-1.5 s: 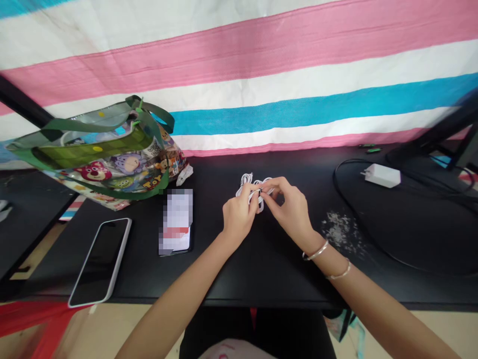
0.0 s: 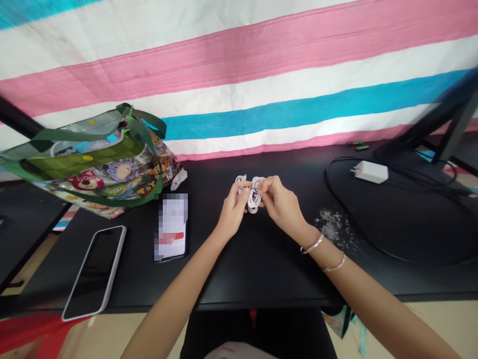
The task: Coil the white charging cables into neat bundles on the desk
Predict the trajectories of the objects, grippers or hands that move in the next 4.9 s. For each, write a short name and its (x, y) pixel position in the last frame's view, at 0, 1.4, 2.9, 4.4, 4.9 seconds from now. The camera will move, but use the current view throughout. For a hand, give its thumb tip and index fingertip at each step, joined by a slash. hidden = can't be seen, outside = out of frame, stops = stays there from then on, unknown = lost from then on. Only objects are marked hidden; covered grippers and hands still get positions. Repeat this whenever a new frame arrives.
white charging cable: (254, 189) (248, 187) (244, 189) (247, 190) (249, 190)
left hand: (248, 189)/(252, 187) (257, 195)/(259, 188) (253, 193)/(252, 189) (256, 198)/(256, 193) (253, 195)/(252, 186)
right hand: (259, 191)/(262, 194) (261, 190)/(269, 193) (258, 191)/(252, 190) (257, 195)/(257, 198) (261, 188)/(258, 193)

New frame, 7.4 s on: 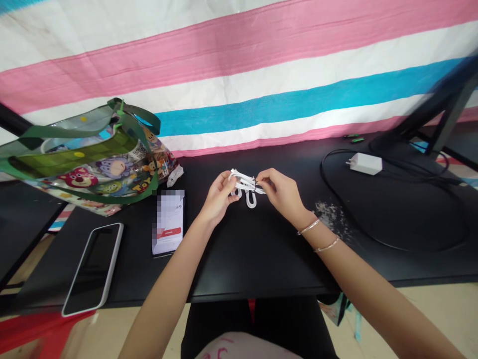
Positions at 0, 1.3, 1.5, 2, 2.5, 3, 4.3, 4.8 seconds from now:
left hand: (242, 174)/(233, 177) (264, 193)/(255, 197) (264, 193)/(256, 197) (262, 200)/(257, 200) (262, 198)/(253, 202) (258, 199)/(255, 202) (257, 196)/(255, 196) (261, 196)/(257, 193)

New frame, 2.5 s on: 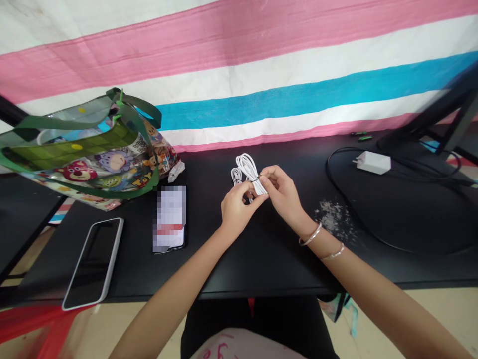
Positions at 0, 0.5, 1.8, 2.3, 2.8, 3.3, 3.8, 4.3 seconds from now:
black twist tie: (255, 178) (257, 178) (256, 175) (257, 173) (256, 174) (260, 173) (263, 172) (265, 170)
left hand: (265, 196)/(256, 199) (261, 197)/(258, 199) (260, 194)/(259, 194) (264, 193)/(260, 190) (264, 190)/(257, 191) (261, 181)/(256, 189) (252, 176)/(255, 184) (251, 178)/(255, 183)

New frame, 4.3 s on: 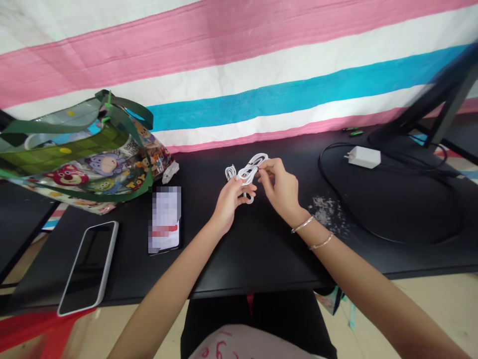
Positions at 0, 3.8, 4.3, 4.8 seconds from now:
black twist tie: (257, 169) (270, 187) stops

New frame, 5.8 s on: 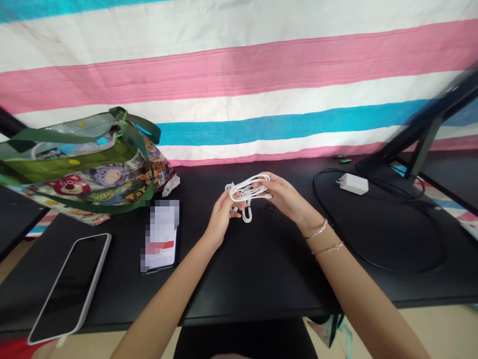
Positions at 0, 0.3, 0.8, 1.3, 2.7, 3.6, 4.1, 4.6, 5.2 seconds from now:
white charging cable: (249, 188) (253, 189) (250, 189) (252, 190) (242, 185) (247, 186) (254, 188) (259, 199) (261, 196)
left hand: (238, 195)/(240, 197) (239, 190)/(241, 200) (246, 193)/(243, 200) (247, 196)/(244, 203) (226, 180)/(229, 193) (241, 189)/(239, 198) (251, 204)/(252, 207) (261, 217)/(259, 213) (255, 211)/(260, 213)
right hand: (259, 181)/(257, 180) (260, 181)/(259, 176) (261, 178)/(259, 176) (261, 176)/(258, 177) (251, 203)/(246, 174) (260, 182)/(258, 174) (275, 166)/(261, 177) (261, 176)/(257, 178) (265, 175)/(261, 175)

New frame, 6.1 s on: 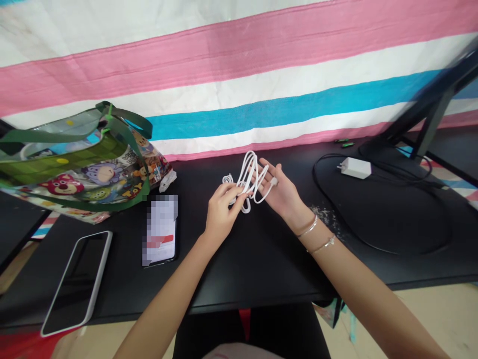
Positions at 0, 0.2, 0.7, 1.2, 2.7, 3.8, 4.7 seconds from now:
white charging cable: (253, 177) (250, 176) (248, 173) (251, 176) (262, 180) (260, 187) (248, 187)
left hand: (243, 192)/(250, 195) (239, 190)/(247, 191) (236, 188)/(241, 189) (239, 189)/(243, 190) (247, 196)/(252, 201) (251, 198)/(249, 203) (241, 190)/(239, 193)
right hand: (273, 160)/(261, 161) (276, 162)/(266, 160) (305, 152)/(291, 155) (271, 151)/(268, 165) (271, 144)/(276, 166) (266, 152)/(266, 171) (239, 176)/(250, 181)

